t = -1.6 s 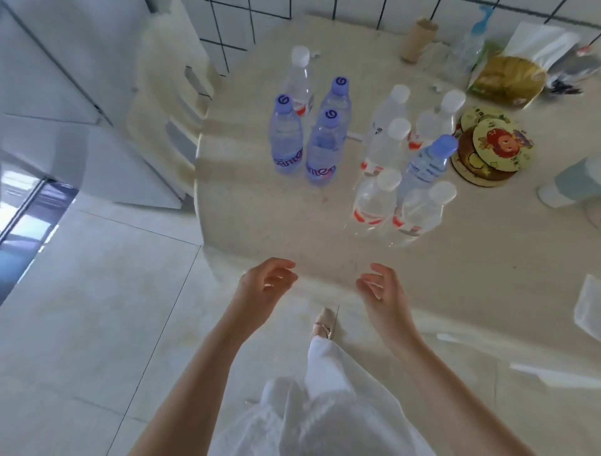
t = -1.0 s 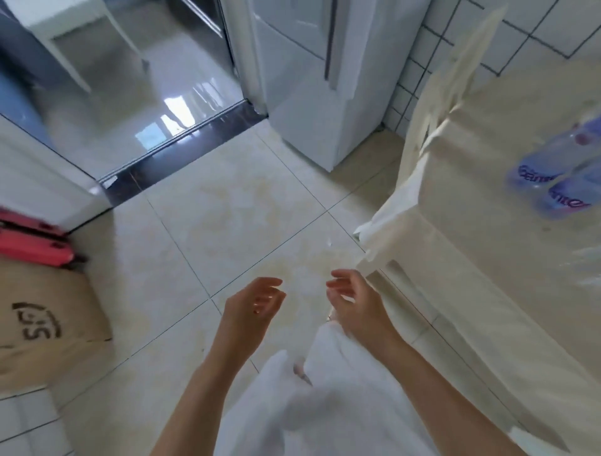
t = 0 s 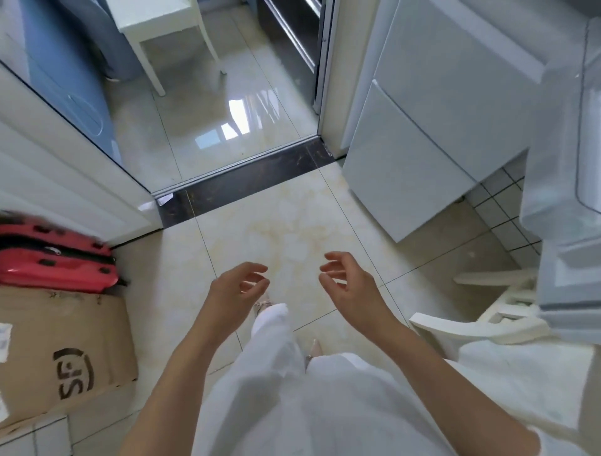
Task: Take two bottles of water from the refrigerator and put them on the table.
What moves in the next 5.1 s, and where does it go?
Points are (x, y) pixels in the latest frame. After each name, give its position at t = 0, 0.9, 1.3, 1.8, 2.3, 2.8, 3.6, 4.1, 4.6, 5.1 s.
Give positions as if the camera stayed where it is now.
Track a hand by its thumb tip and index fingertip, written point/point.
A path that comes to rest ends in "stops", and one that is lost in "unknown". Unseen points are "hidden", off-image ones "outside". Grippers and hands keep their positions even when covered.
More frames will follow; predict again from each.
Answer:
left hand: (266, 281)/(269, 272) (331, 53)/(338, 48) outside outside outside outside outside outside outside outside
right hand: (321, 273)/(324, 256) (379, 61)/(386, 56) outside outside outside outside outside outside outside outside

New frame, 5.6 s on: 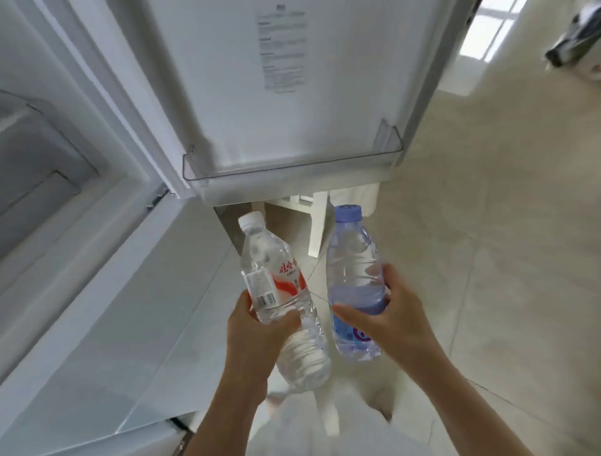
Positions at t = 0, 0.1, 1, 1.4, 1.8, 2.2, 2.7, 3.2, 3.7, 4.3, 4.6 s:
clear water bottle with white cap and red label: (280, 296) (331, 297) (506, 212) (510, 154) (503, 123) (502, 98) (436, 90) (385, 82) (364, 94) stops
blue-capped Ganten water bottle: (355, 284) (405, 291) (576, 232) (568, 167) (554, 127) (537, 93) (471, 79) (403, 75) (372, 92) stops
left hand: (301, 315)/(282, 289) (350, 315)/(333, 287) (523, 228)/(508, 205) (526, 166)/(512, 148) (518, 131)/(506, 118) (524, 95)/(501, 97) (457, 85)/(435, 90) (406, 80)/(382, 77) (378, 88)/(360, 89) stops
right hand: (326, 312)/(358, 271) (380, 315)/(408, 279) (565, 230)/(583, 223) (558, 161)/(574, 157) (550, 122)/(557, 117) (544, 89)/(543, 83) (478, 78)/(479, 66) (417, 71)/(411, 64) (383, 86)/(376, 81) (378, 90)/(377, 69) (380, 89)/(376, 71)

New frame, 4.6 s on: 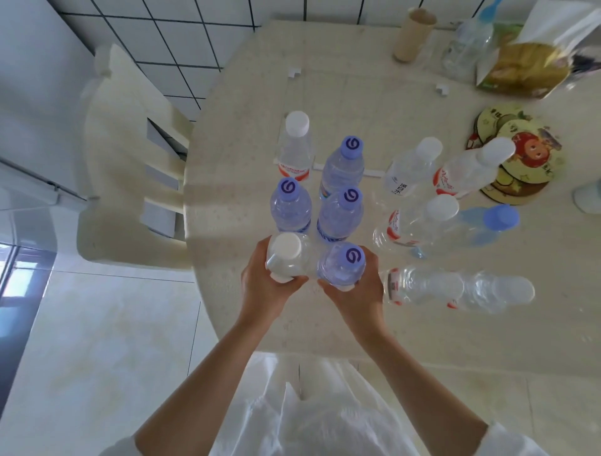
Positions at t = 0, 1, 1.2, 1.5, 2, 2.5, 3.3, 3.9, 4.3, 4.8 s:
clear water bottle with white cap and red label: (287, 257) (295, 247) (295, 247) (295, 247) (295, 247) hidden hidden hidden hidden hidden
left hand: (309, 277)/(280, 243) (258, 352)/(261, 333) (259, 442)/(265, 422) outside outside outside outside outside outside outside
right hand: (320, 280)/(349, 256) (334, 358)/(342, 335) (329, 423)/(332, 400) outside outside outside outside outside outside outside

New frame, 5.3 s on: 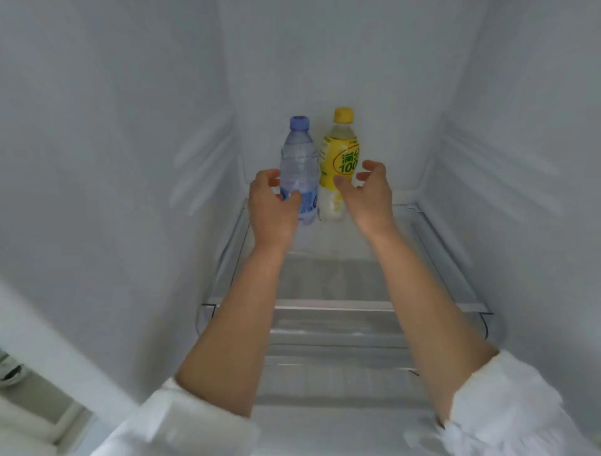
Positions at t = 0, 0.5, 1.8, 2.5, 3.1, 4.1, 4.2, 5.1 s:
blue-capped Ganten water bottle: (300, 170) (301, 172) (307, 231) outside hidden hidden hidden hidden
bottle with yellow cap and yellow label: (339, 165) (341, 167) (419, 255) outside hidden hidden hidden hidden
left hand: (294, 192)/(278, 175) (316, 190)/(291, 167) (335, 311)/(296, 281) outside unknown
right hand: (337, 174)/(365, 162) (321, 179)/(344, 167) (378, 295)/(408, 281) unknown

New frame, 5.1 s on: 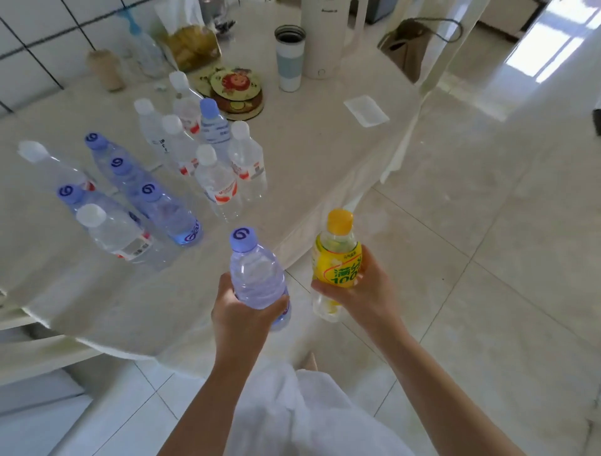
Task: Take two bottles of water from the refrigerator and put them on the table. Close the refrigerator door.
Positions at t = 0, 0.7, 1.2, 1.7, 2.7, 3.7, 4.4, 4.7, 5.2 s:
blue-capped Ganten water bottle: (260, 279) (237, 216) (241, 220) (243, 219) (245, 216) (245, 216) hidden hidden hidden
bottle with yellow cap and yellow label: (336, 264) (288, 186) (278, 180) (273, 186) (272, 186) (272, 186) hidden hidden hidden
left hand: (286, 296)/(255, 279) (260, 219)/(234, 209) (263, 214)/(231, 211) (264, 216)/(233, 210) (257, 243)/(239, 233) outside outside outside unknown
right hand: (314, 286)/(336, 259) (276, 204)/(285, 178) (276, 199)/(271, 164) (270, 202)/(261, 170) (293, 210)/(289, 197) outside unknown

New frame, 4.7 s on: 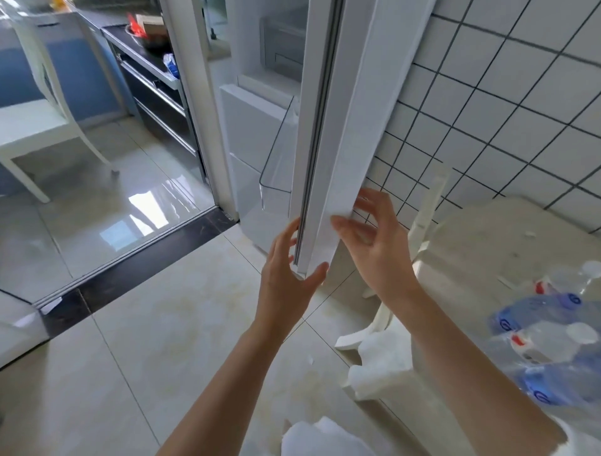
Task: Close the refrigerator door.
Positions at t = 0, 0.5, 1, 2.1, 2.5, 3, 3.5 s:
white upper refrigerator door: (343, 132) (184, 59) (137, 11) outside outside outside (264, 9)
left hand: (327, 266)/(299, 218) (207, 206)/(193, 170) (146, 127)/(153, 115) (186, 44)/(196, 48) (208, 36)/(217, 39) (213, 34)/(220, 34) (209, 63)/(212, 59)
right hand: (333, 216)/(354, 191) (184, 168)/(228, 151) (141, 123)/(168, 100) (209, 66)/(201, 53) (236, 61)/(227, 48) (241, 60)/(231, 47) (226, 69)/(226, 57)

